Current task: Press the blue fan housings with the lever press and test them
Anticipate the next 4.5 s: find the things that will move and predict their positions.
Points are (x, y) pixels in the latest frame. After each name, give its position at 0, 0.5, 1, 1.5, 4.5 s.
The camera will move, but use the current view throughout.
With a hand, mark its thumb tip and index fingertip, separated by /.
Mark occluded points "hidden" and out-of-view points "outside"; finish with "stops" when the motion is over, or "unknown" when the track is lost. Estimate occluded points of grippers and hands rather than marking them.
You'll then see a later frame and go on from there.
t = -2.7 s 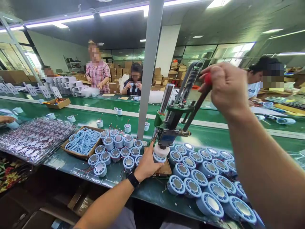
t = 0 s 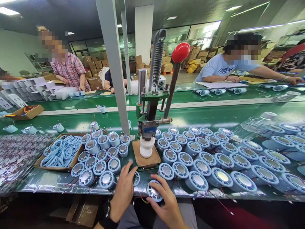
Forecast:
blue fan housing: (154, 191) (154, 191) (140, 183) (140, 182) (126, 162)
blue plastic ring cover: (135, 178) (133, 178) (139, 180) (139, 180) (126, 160)
left hand: (131, 177)/(137, 168) (133, 182)/(131, 166) (137, 190)/(138, 166) (137, 189)/(136, 166) (73, 151)/(71, 150)
right hand: (151, 193)/(149, 186) (150, 192)/(151, 178) (143, 186)/(144, 170) (142, 184)/(145, 169) (187, 174)/(175, 165)

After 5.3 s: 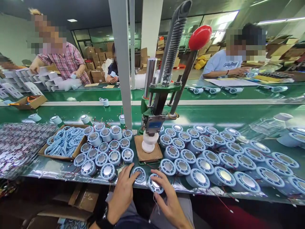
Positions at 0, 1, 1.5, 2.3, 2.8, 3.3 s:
press lever with red knob: (187, 71) (187, 71) (187, 71) (183, 78) (187, 74) (206, 146)
blue fan housing: (155, 183) (142, 177) (142, 178) (139, 172) (149, 145) (149, 145)
left hand: (127, 181)/(139, 172) (138, 183)/(141, 160) (138, 185)/(140, 161) (141, 177)/(139, 159) (155, 145)/(151, 135) (153, 151)/(151, 134)
right hand: (155, 190)/(150, 178) (143, 184)/(145, 165) (144, 184)/(149, 162) (203, 13)/(182, 28) (197, 10)/(188, 31) (212, 65)/(196, 75)

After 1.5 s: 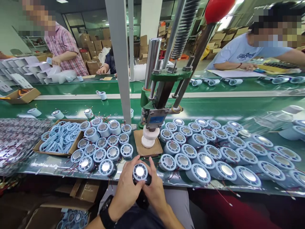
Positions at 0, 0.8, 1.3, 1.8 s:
press lever with red knob: (198, 57) (191, 63) (196, 58) (214, 144)
blue fan housing: (141, 174) (138, 168) (149, 140) (149, 140)
left hand: (137, 181)/(139, 156) (140, 173)/(138, 155) (156, 141)/(151, 130) (153, 147)/(151, 129)
right hand: (143, 179)/(149, 157) outside outside (238, 40)/(211, 57)

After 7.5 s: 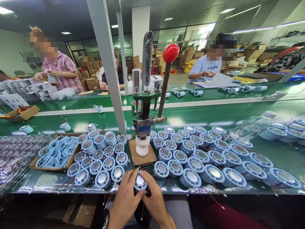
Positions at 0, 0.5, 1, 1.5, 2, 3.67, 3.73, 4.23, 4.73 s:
press lever with red knob: (165, 83) (165, 83) (165, 83) (165, 83) (165, 83) (193, 127) (181, 147) (164, 86) (163, 85)
blue fan housing: (140, 182) (141, 182) (141, 183) (142, 182) (141, 182) (142, 149) (142, 149) (141, 151) (132, 178)
blue plastic ring cover: (140, 181) (141, 181) (141, 182) (141, 180) (141, 181) hidden hidden hidden (132, 177)
left hand: (137, 189)/(139, 170) (135, 192)/(141, 164) (137, 193)/(143, 163) (140, 192)/(138, 167) (140, 191)/(136, 164) (146, 155)/(143, 139) (146, 155)/(143, 139) (145, 153)/(138, 133) (125, 189)/(129, 172)
right hand: (146, 191)/(139, 173) (143, 188)/(137, 176) (144, 189)/(143, 171) (146, 188)/(141, 173) (145, 186)/(149, 169) (213, 138)/(184, 126) (230, 226)/(191, 191) (163, 52)/(161, 45) (137, 188)/(133, 174)

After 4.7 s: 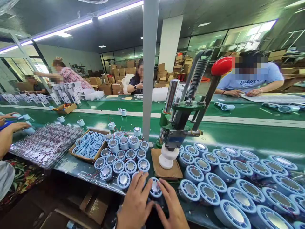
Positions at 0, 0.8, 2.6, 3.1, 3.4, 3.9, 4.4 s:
blue fan housing: (123, 180) (144, 198) hidden hidden hidden hidden hidden
blue fan housing: (136, 177) (148, 178) hidden hidden hidden hidden hidden
blue fan housing: hidden hidden (145, 169) (142, 175) (143, 179) (140, 191) hidden
blue fan housing: hidden hidden hidden hidden (223, 136) (146, 170) (145, 166)
blue plastic ring cover: (136, 176) (148, 177) hidden hidden hidden hidden hidden
left hand: (146, 196)/(152, 180) (141, 203)/(140, 185) (141, 176)/(147, 168) (141, 181)/(145, 175) (144, 187)/(146, 170) (145, 205)/(146, 185) (118, 178)/(125, 166)
right hand: (159, 201)/(156, 184) (148, 214)/(140, 178) outside unknown

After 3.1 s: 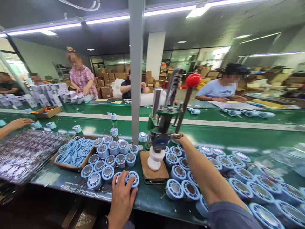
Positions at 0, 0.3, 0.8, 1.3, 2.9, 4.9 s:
blue fan housing: (132, 179) (133, 183) (130, 196) hidden hidden hidden
blue fan housing: hidden (199, 138) (135, 174) (135, 169) hidden hidden
left hand: (131, 186)/(135, 179) (133, 191)/(135, 173) (134, 210)/(136, 189) (107, 186)/(115, 171) (129, 173)/(136, 172) (66, 145)/(67, 143)

